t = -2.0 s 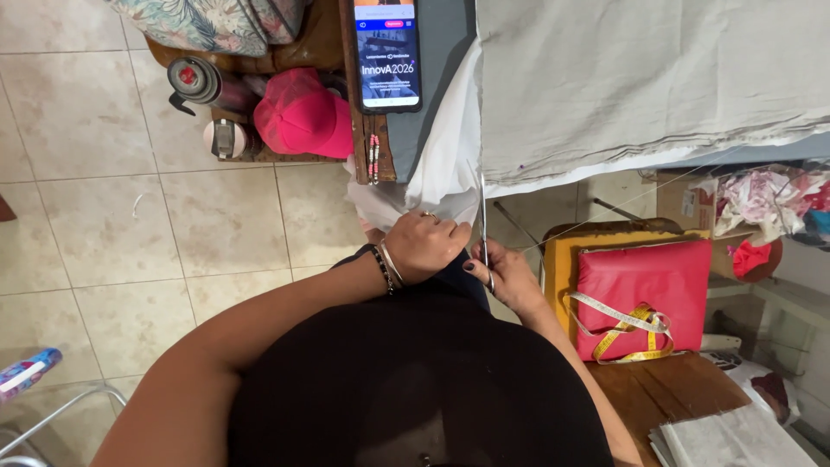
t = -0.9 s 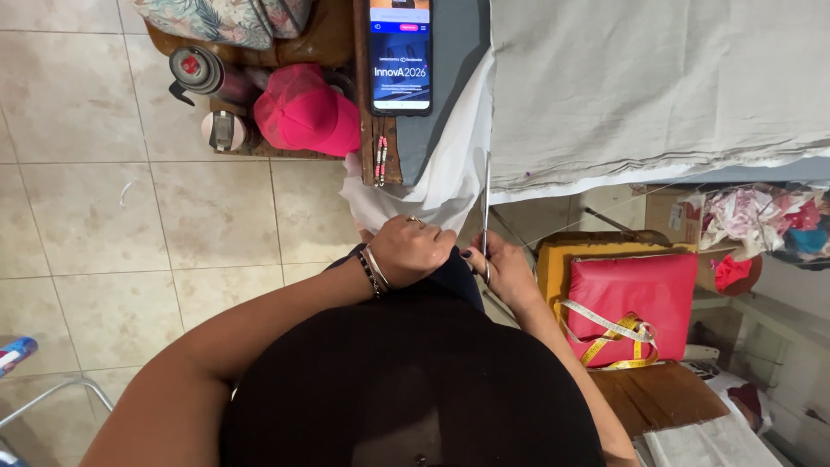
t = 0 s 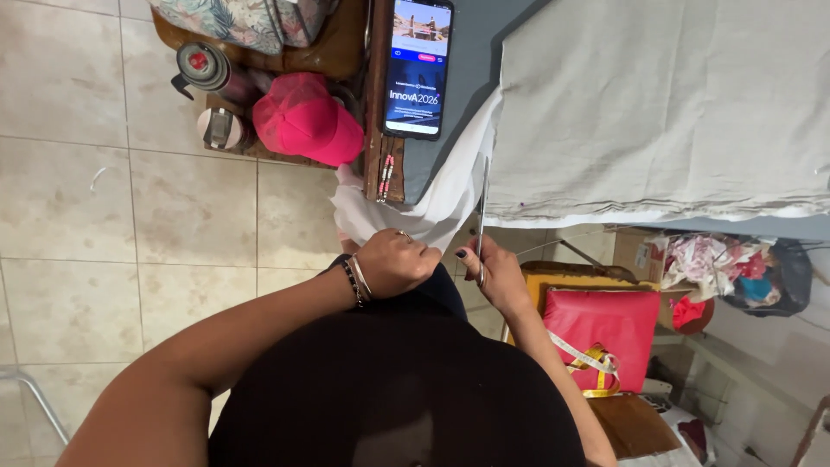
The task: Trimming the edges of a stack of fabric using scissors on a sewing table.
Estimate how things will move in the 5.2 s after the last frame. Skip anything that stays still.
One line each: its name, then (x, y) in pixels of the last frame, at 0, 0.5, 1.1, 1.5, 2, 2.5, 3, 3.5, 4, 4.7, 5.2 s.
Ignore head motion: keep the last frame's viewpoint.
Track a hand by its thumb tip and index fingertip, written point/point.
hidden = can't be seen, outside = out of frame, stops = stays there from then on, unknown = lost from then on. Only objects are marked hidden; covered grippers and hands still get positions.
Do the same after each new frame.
metal scissors: (481, 223) (486, 209) (518, 245) (591, 65) (587, 74) (596, 72) (586, 75) (572, 77) (574, 84) (519, 233) (509, 253)
white fabric strip: (434, 201) (435, 198) (438, 199) (426, 184) (472, 160) (480, 165) (471, 162) (473, 185) (415, 142) (419, 136) (419, 146)
left hand: (433, 250)/(418, 264) (428, 257)/(416, 261) (437, 231)/(438, 208) (479, 156)/(463, 141) (460, 123)/(456, 119) (514, 104)/(502, 107) (482, 129)/(469, 123) (451, 232)/(439, 218) (348, 69)/(345, 81) (472, 205)/(477, 179) (476, 195)/(477, 178)
right hand: (457, 249)/(467, 259) (461, 235)/(470, 248) (497, 269)/(503, 270) (567, 88)/(606, 51) (554, 102)/(595, 61) (558, 108)/(602, 66) (553, 108)/(597, 64) (548, 110)/(588, 64) (551, 111)/(589, 67) (516, 234)/(528, 207) (522, 256)/(528, 238)

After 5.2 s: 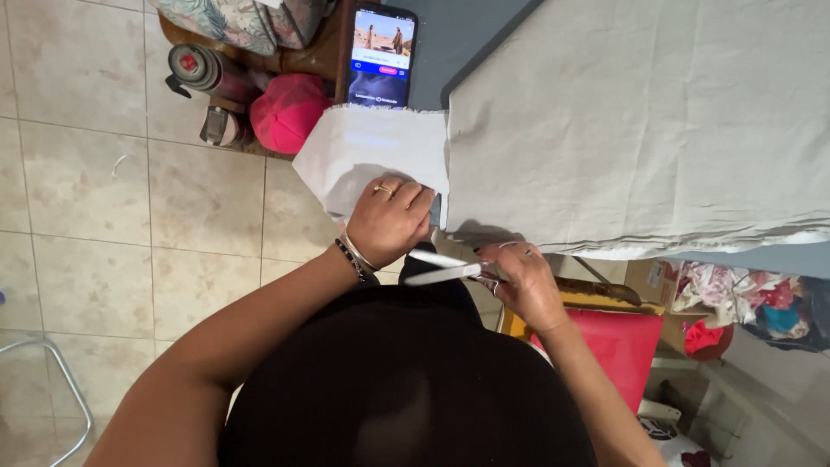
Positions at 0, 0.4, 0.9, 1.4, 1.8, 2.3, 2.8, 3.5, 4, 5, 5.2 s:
metal scissors: (464, 270) (460, 264) (447, 254) (444, 230) (446, 227) (446, 214) (445, 204) (445, 169) (477, 182) (597, 115) (597, 115)
white fabric strip: (371, 156) (371, 160) (366, 165) (357, 165) (351, 164) (340, 164) (334, 167) (329, 165) (334, 172) (297, 261) (273, 317)
left hand: (428, 209)/(430, 192) (419, 215)/(425, 206) (417, 215)/(422, 205) (411, 214)/(418, 205) (410, 210)/(417, 205) (408, 206)/(410, 208) (408, 202)/(407, 207) (411, 201)/(405, 206) (397, 223)/(400, 215) (241, 334)/(247, 328) (219, 441)/(223, 451)
right hand: (478, 274)/(483, 256) (444, 307)/(454, 303) (428, 287)/(435, 295) (415, 260)/(427, 269) (419, 260)/(432, 271) (418, 244)/(428, 258) (416, 240)/(431, 254) (413, 195)/(430, 215) (446, 225)/(463, 215) (550, 247)/(547, 231) (489, 315)/(485, 299)

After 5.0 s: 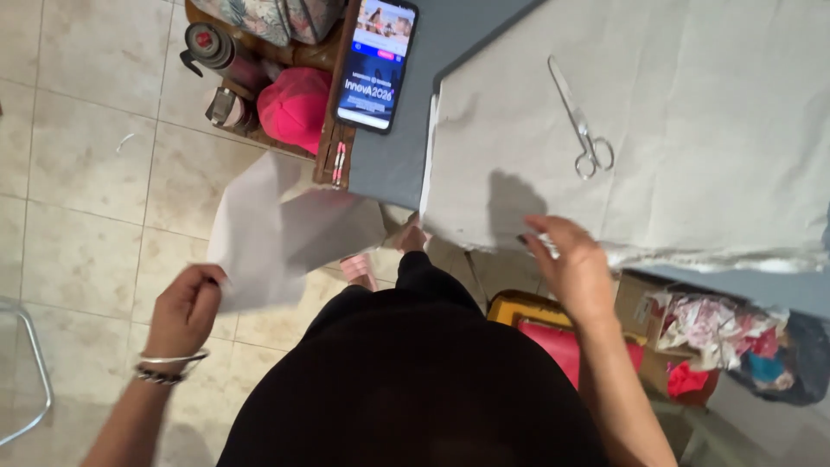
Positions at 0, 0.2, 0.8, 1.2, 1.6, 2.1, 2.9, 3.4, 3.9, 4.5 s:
white fabric strip: (279, 236) (248, 292) outside (259, 456) stops
stack of grey fabric: (635, 130) (635, 130) (635, 130) (635, 130) (635, 130) (633, 150) (622, 147) stops
left hand: (209, 292)/(217, 288) (170, 403)/(172, 415) (433, 369)/(447, 320) (447, 225)/(426, 211) (450, 242)/(438, 232) (442, 256)/(440, 240) (437, 260)/(442, 239) (432, 250)/(434, 242) (448, 256)/(442, 245) (446, 255)/(441, 243)
right hand: (523, 237)/(522, 221) (459, 303)/(457, 288) (496, 310)/(497, 297) (543, 248)/(533, 253) (525, 253)/(524, 263) (542, 291)/(544, 288) (440, 261)/(444, 259) (437, 269)/(437, 268) (463, 248)/(460, 241) (471, 245)/(479, 242)

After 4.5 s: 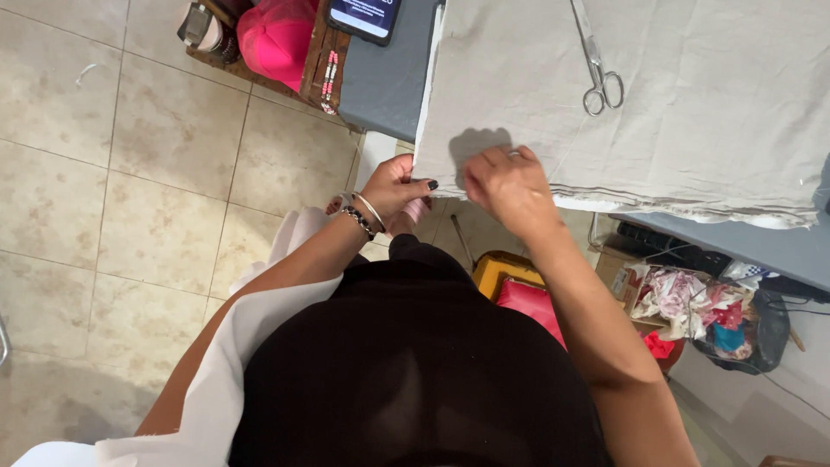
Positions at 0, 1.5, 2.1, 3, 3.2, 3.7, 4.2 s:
stack of grey fabric: (629, 88) (634, 84) (634, 100) (633, 107) (631, 109) (623, 117) (618, 123)
left hand: (440, 188)/(435, 175) (431, 201)/(430, 179) (419, 194)/(412, 168) (508, 196)/(498, 198) (503, 204)/(497, 202) (542, 191)/(531, 208) (534, 205)/(520, 204)
right hand: (467, 179)/(476, 175) (450, 191)/(446, 184) (502, 220)/(500, 216) (545, 191)/(544, 203) (527, 199)/(530, 212) (526, 204)/(528, 214) (591, 213)/(590, 204)

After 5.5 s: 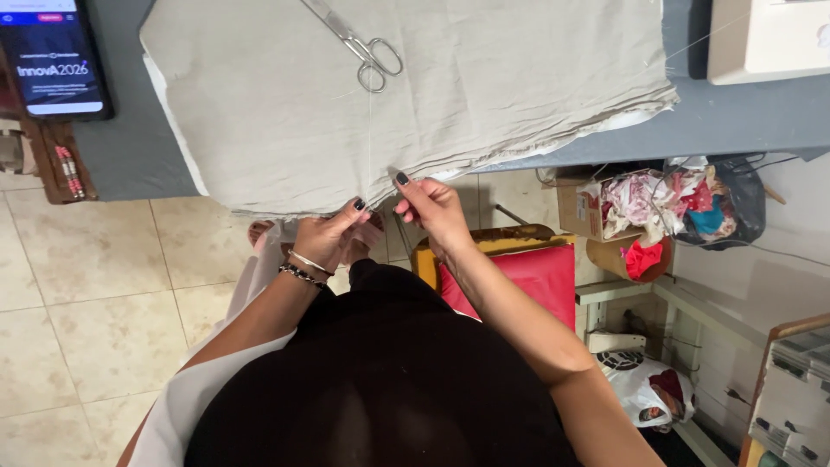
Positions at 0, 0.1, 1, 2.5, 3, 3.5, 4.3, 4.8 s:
stack of grey fabric: (415, 78) (417, 77) (422, 76) (416, 40) (410, 44) (412, 48) (405, 51) (404, 52)
left hand: (368, 199)/(364, 212) (368, 200)/(364, 213) (360, 204)/(354, 211) (391, 210)/(388, 200) (378, 195)/(375, 192) (383, 205)/(378, 206) (391, 204)/(386, 210) (401, 198)/(401, 193)
right hand: (399, 178)/(400, 195) (400, 177)/(403, 199) (432, 182)/(440, 192) (426, 189)/(434, 199) (426, 189)/(440, 201) (426, 190)/(441, 199) (398, 192)/(400, 207) (440, 188)/(434, 186)

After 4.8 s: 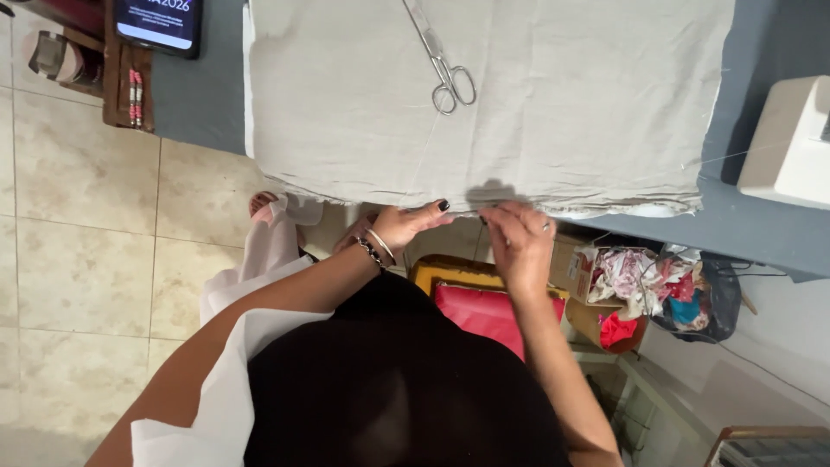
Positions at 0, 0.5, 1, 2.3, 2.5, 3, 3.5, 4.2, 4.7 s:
stack of grey fabric: (486, 88) (483, 91) (481, 93) (486, 88) (488, 68) (481, 80) (481, 92) (492, 77) (492, 94)
small sewing pin: hidden hidden hidden hidden hidden hidden outside outside (460, 210)
left hand: (440, 218)/(437, 213) (448, 206)/(441, 214) (446, 206)/(438, 208) (448, 216)/(440, 212) (456, 218)/(437, 210) (444, 212)/(431, 189) (450, 211)/(417, 208) (453, 209)/(431, 209) (452, 225)/(427, 203)
right hand: (482, 220)/(478, 216) (475, 213)/(477, 212) (482, 215)/(485, 215) (459, 221)/(455, 219) (457, 226)/(453, 222) outside outside outside (469, 210)/(471, 208)

